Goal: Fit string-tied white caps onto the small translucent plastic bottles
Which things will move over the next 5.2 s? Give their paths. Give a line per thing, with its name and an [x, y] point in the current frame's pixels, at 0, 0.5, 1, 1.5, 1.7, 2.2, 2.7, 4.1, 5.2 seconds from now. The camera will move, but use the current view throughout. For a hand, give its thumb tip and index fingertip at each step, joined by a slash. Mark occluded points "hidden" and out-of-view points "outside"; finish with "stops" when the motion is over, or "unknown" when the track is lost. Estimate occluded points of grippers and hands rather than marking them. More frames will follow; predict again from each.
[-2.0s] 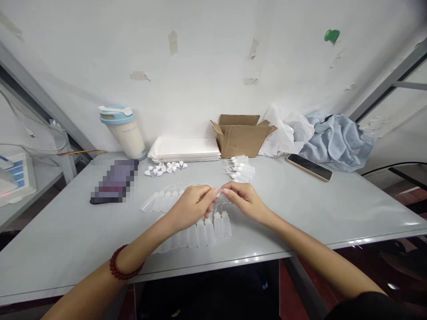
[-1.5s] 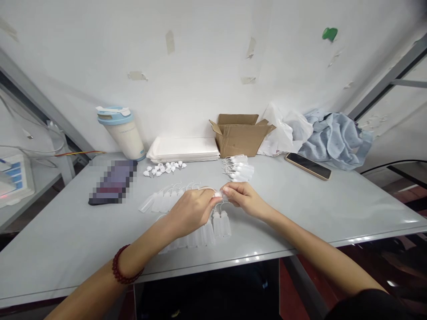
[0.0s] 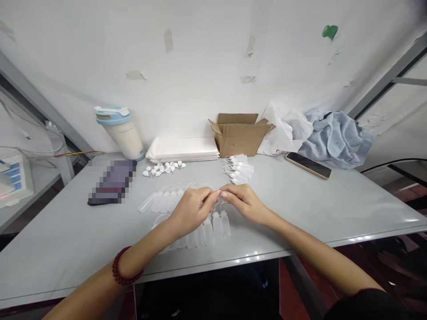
small translucent bottle with white cap: [222, 194] [221, 191] [239, 177] [240, 179] [240, 180] [240, 184] [240, 184] hidden hidden
small translucent plastic bottle: [225, 224] [225, 224] [225, 224] [225, 224] [225, 224] [225, 224] [225, 225] [223, 186] [222, 192]
small white cap: hidden hidden hidden hidden hidden hidden [165, 170] [209, 190] [212, 190]
left hand: [218, 192]/[213, 210] [214, 189]/[210, 200] [155, 169]/[156, 163] [157, 173]/[162, 169] [159, 174]/[163, 170] [163, 174]/[165, 171] [165, 172]/[169, 167] [212, 193]/[213, 190] [216, 190]/[218, 188]
right hand: [221, 192]/[217, 202] [221, 188]/[219, 197] [239, 170]/[237, 166] [238, 174]/[237, 169] [238, 175]/[237, 170] [225, 211]/[242, 212] [223, 221]/[240, 224] [220, 194]/[228, 190] [216, 199]/[216, 190]

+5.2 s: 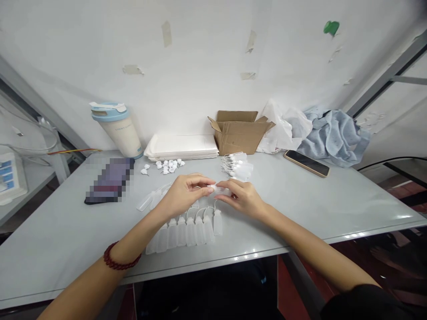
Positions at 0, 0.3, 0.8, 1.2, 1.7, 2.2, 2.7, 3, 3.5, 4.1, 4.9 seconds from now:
left hand: [215, 188]/[217, 186] [215, 188]/[215, 187] [215, 191]/[217, 188] [216, 186]/[213, 187] [215, 191]/[215, 189] [215, 185]/[209, 198] [215, 188]/[217, 189] [215, 186]/[213, 198] [216, 191]/[218, 196] [218, 188]/[209, 202] [217, 192]/[215, 195]
right hand: [216, 197]/[215, 188] [216, 199]/[217, 188] [214, 199]/[218, 192] [216, 199]/[218, 191] [217, 197]/[221, 189] [217, 196]/[220, 188] [217, 194]/[220, 188] [218, 194]/[220, 187] [220, 192]/[219, 191] [220, 194]/[218, 190] [221, 189]/[221, 199]

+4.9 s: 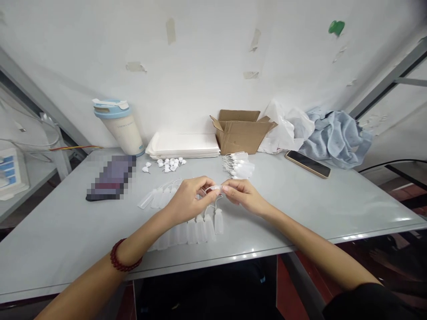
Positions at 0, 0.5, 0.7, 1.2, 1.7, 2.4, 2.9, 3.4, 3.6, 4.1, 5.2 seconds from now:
small translucent plastic bottle: [221, 189] [223, 190] [226, 191] [223, 190] [232, 181] [235, 182] [238, 185] [238, 185] [238, 185] [238, 185] hidden
small translucent plastic bottle: [219, 222] [219, 222] [219, 222] [219, 222] [219, 222] [219, 222] [219, 222] [218, 224] [218, 224] [222, 218] [222, 204]
small white cap: [216, 188] [217, 190] [219, 191] [219, 189] [223, 179] [229, 180] [230, 181] [230, 181] [230, 181] [230, 181] hidden
small white cap: hidden hidden hidden hidden hidden hidden hidden [176, 168] [178, 168] [192, 175] [211, 191]
left hand: [219, 191]/[217, 194] [219, 188]/[211, 204] [221, 191]/[216, 206] [218, 190]/[214, 199] [173, 168]/[177, 168] [170, 172]/[175, 170] [172, 172]/[177, 171] [175, 170]/[178, 166] [178, 169]/[181, 167] [194, 177]/[194, 174] [214, 193]/[217, 193]
right hand: [222, 188]/[223, 198] [219, 195]/[218, 196] [221, 193]/[220, 200] [223, 186]/[225, 199] [228, 182]/[225, 179] [232, 184]/[231, 180] [222, 195]/[237, 203] [213, 219]/[236, 227] [212, 218]/[235, 226] [216, 213]/[235, 221] [218, 203]/[225, 208]

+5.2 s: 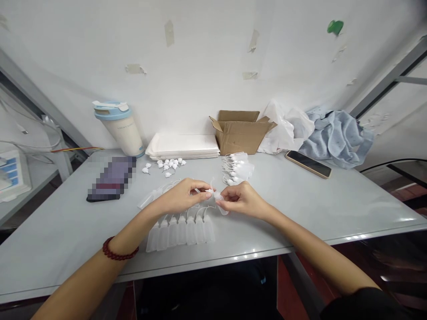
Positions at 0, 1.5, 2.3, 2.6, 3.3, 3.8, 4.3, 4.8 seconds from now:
small translucent plastic bottle: [222, 204] [222, 190] stops
left hand: [214, 193]/[217, 193] [216, 189]/[217, 194] [217, 194]/[218, 193] [220, 189]/[218, 198] [217, 190]/[213, 198] [215, 192]/[218, 193] [218, 185]/[213, 203] [218, 194]/[218, 194]
right hand: [217, 203]/[224, 208] [221, 183]/[224, 194] [221, 180]/[226, 187] [223, 180]/[228, 187] [219, 187]/[221, 189] [223, 182]/[224, 190] stops

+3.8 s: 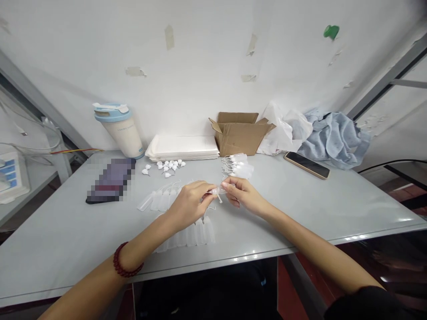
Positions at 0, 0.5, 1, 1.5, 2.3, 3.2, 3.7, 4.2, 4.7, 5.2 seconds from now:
small translucent plastic bottle: [221, 189] [225, 187] [224, 190] [225, 187] [226, 187] [222, 189] [224, 186] [224, 189] [222, 192] [228, 180]
small white cap: [214, 190] [215, 188] [215, 191] [216, 188] [217, 188] [216, 191] [216, 188] [216, 191] [217, 193] [220, 181]
left hand: [215, 194]/[218, 195] [218, 186]/[213, 204] [218, 195]/[218, 196] [219, 188]/[215, 202] [219, 189]/[215, 205] [215, 194]/[212, 205] [218, 190]/[215, 205] [218, 193]/[215, 207] [215, 196]/[214, 203] [207, 183]/[209, 187]
right hand: [223, 183]/[224, 192] [222, 186]/[221, 188] [223, 186]/[222, 190] [223, 185]/[222, 187] [222, 187]/[220, 188] [223, 183]/[226, 195] [223, 186]/[219, 187] [224, 187]/[221, 191] [222, 182]/[231, 195] [227, 177]/[226, 182]

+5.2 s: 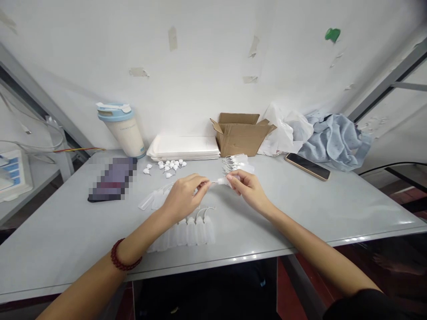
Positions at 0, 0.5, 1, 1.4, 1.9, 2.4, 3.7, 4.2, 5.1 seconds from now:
small translucent plastic bottle: [210, 232] [210, 232] [210, 232] [210, 232] [209, 228] [211, 203] [216, 191] stops
small white cap: hidden hidden hidden hidden [182, 173] [189, 175] [209, 184] stops
left hand: [208, 183]/[210, 187] [178, 170]/[180, 171] [172, 176]/[175, 173] [168, 177]/[174, 177] [184, 176]/[185, 174] [195, 177]/[193, 174] [212, 185]/[210, 184] [213, 186]/[210, 187] [214, 184]/[210, 188]
right hand: [227, 177]/[227, 182] [227, 186]/[229, 183] [227, 187]/[228, 184] [223, 189]/[227, 185] [210, 237]/[205, 232] [209, 223]/[208, 217] [219, 194]/[224, 193] stops

